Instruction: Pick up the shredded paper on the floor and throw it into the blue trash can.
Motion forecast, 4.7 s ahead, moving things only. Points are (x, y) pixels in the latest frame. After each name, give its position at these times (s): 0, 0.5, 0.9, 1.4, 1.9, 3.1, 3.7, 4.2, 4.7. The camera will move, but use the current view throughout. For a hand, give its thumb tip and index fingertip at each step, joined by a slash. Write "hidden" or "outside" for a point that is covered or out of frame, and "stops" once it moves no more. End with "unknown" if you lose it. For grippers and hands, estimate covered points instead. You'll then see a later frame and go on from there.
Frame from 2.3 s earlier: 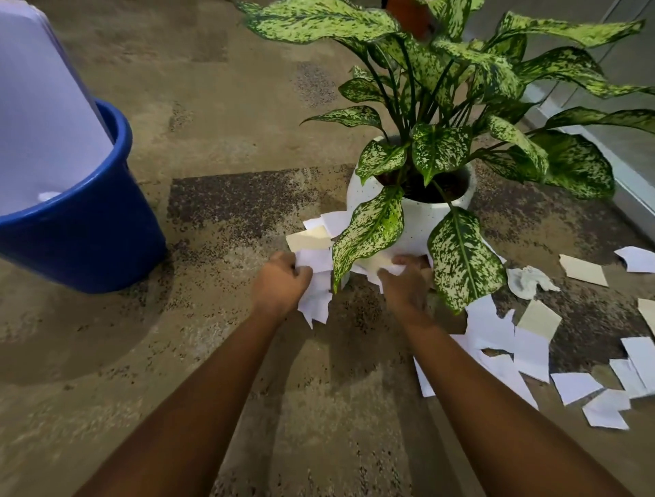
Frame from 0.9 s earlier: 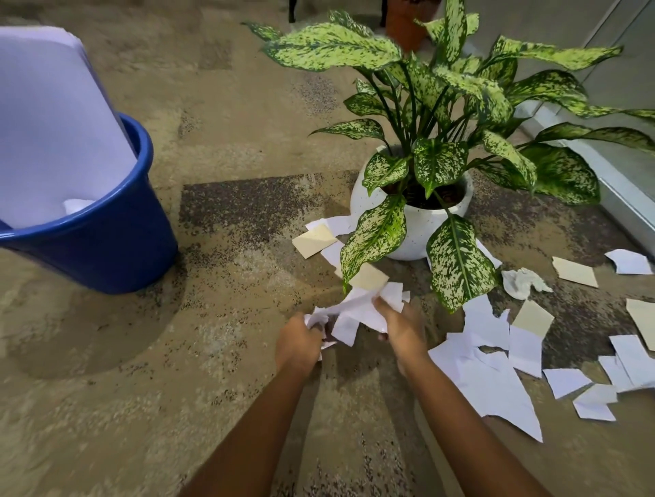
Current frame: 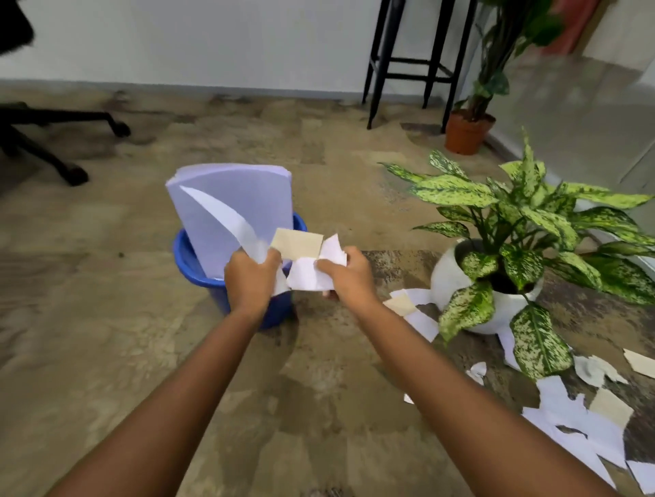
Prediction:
bunch of white and cream paper scraps: (292, 258) (254, 261) (238, 270) (238, 270) hidden hidden hidden hidden hidden
bunch of white paper scraps: (578, 446) (578, 446) (578, 446) (578, 446) (578, 446) (592, 437) (650, 460) outside (613, 482)
left hand: (269, 248)/(258, 249) (244, 237)/(231, 240) (275, 267)/(268, 241) (388, 402)/(389, 376) (501, 455)/(485, 418) (549, 446)/(544, 439) (543, 448)/(545, 417) (559, 450)/(577, 413) (558, 457)/(547, 447)
right hand: (319, 265)/(327, 259) (272, 242)/(276, 238) (319, 275)/(310, 272) (451, 403)/(436, 395) (562, 461)/(598, 443) (587, 432)/(604, 429) (652, 466)/outside outside (628, 494)/(636, 482)

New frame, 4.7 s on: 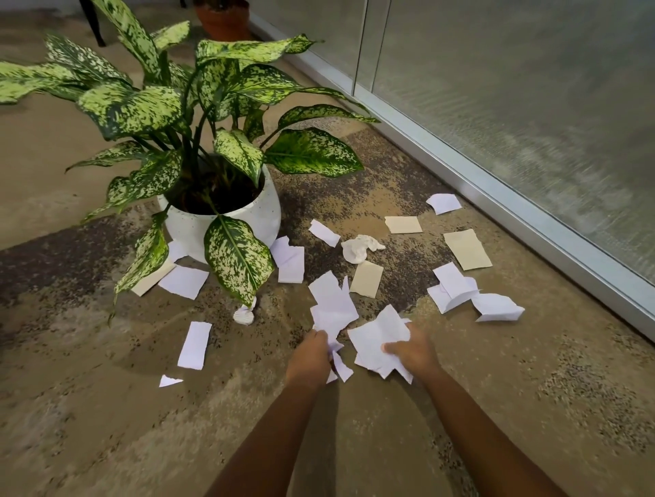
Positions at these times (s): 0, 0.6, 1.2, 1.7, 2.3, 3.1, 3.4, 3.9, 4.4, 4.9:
bunch of white paper scraps: (379, 342) (288, 356) (98, 345) outside outside stops
handful of white and cream paper scraps: (194, 345) (194, 345) (194, 345) (194, 345) (194, 345) (194, 345) (194, 345) (194, 345) (208, 343) (216, 363)
left hand: (331, 349)/(328, 343) (258, 333)/(287, 338) (71, 368)/(65, 348) outside outside (173, 378)/(179, 366) (180, 374)/(178, 367) (215, 355)/(189, 328) (208, 361)/(199, 337) (206, 370)/(234, 361)
right hand: (386, 348)/(395, 331) (284, 360)/(297, 337) (204, 381)/(205, 360) (131, 438)/(136, 392) (170, 415)/(163, 383) (210, 359)/(210, 335) (226, 356)/(242, 322) (298, 349)/(292, 351) (298, 361)/(319, 331) (310, 333)/(307, 331)

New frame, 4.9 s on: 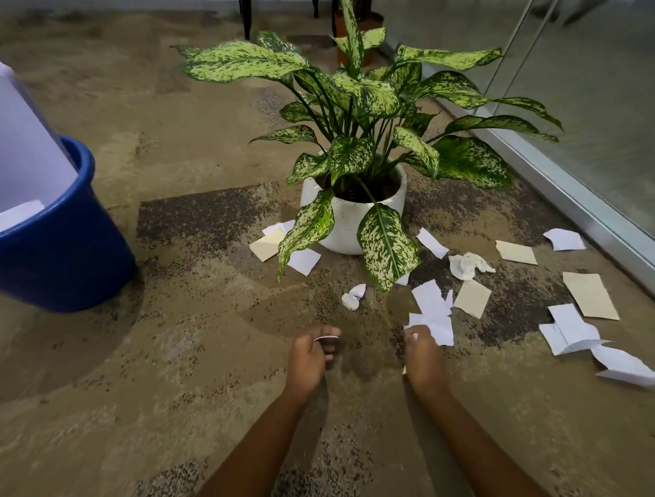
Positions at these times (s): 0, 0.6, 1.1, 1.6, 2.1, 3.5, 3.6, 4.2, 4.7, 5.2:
handful of white and cream paper scraps: (325, 338) (347, 348) (352, 353) (379, 382) (352, 371) (366, 326) (365, 327) (360, 330) (351, 339) (256, 316)
left hand: (315, 342)/(341, 341) (347, 359)/(348, 342) (355, 361)/(354, 342) (383, 355)/(404, 362) (357, 372)/(344, 353) (370, 334)/(375, 315) (371, 335)/(375, 316) (370, 339)/(374, 341) (365, 314)/(381, 329) (280, 312)/(295, 309)
right hand: (413, 335)/(406, 333) (373, 322)/(386, 303) (419, 334)/(421, 312) (374, 376)/(381, 344) (433, 397)/(446, 369) (412, 308)/(433, 284) (426, 305)/(437, 293) (435, 306)/(436, 290) (354, 335)/(353, 324) (269, 340)/(271, 287)

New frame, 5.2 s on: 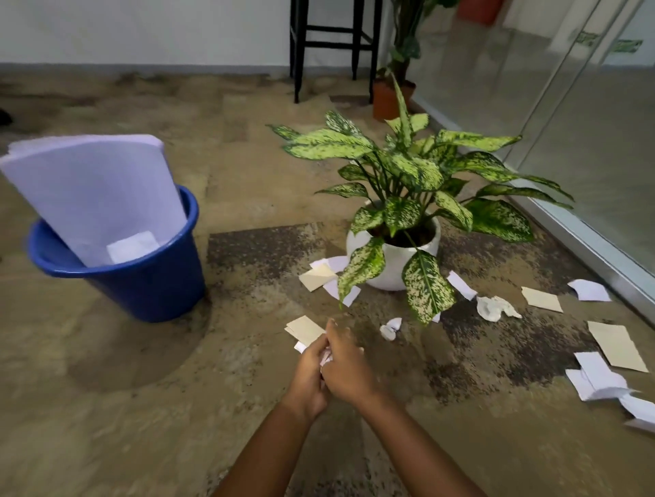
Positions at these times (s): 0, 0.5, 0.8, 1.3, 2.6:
handful of white and cream paper scraps: (310, 338) (184, 268) (134, 221) (136, 252) (136, 252)
left hand: (336, 335)/(352, 333) (219, 253)/(192, 260) (125, 191)/(123, 207) (239, 272)/(221, 241) (245, 383)/(216, 351)
right hand: (327, 357)/(328, 313) (272, 321)/(263, 283) (303, 333)/(294, 304) (354, 327)/(356, 308) (159, 224)/(160, 192)

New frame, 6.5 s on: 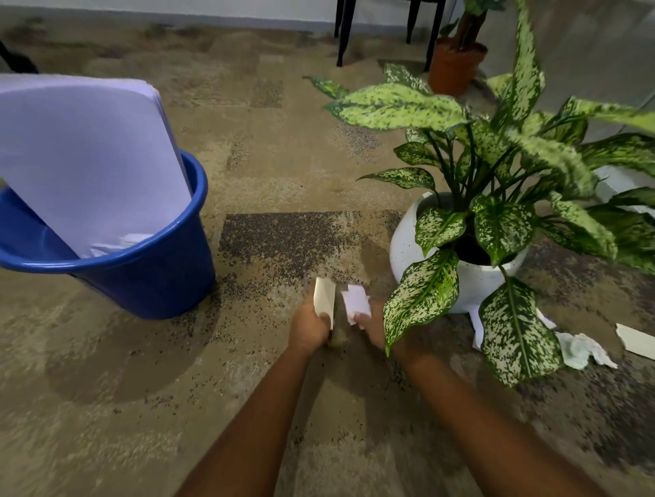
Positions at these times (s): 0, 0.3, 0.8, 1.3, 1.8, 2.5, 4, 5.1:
small stack of cream and white paper scraps: (338, 302) (345, 329) (337, 346) (263, 337) (124, 238) (88, 244) hidden hidden
left hand: (321, 313)/(314, 286) (340, 320)/(371, 333) (352, 344)/(364, 345) (284, 315)/(312, 318) (139, 241)/(144, 235) (236, 341)/(245, 306) outside outside
right hand: (355, 321)/(368, 304) (345, 328)/(345, 327) (333, 362)/(346, 304) (258, 375)/(290, 274) (294, 403)/(310, 295) (410, 460)/(430, 400) outside outside

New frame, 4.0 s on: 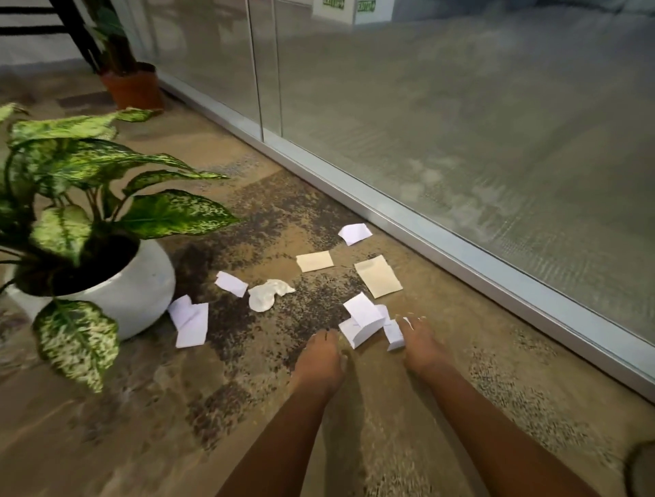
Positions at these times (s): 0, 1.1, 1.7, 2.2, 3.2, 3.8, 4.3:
large cream scrap with white scraps: (370, 312) (379, 298) (393, 309) (343, 343) (146, 422) outside outside
left hand: (344, 352)/(334, 329) (378, 331)/(368, 322) (368, 338)/(358, 329) (327, 354)/(332, 352) (123, 463)/(132, 427) outside outside
right hand: (400, 347)/(399, 312) (375, 286)/(386, 279) (394, 311)/(408, 302) (341, 348)/(333, 345) (114, 472)/(144, 403) outside outside

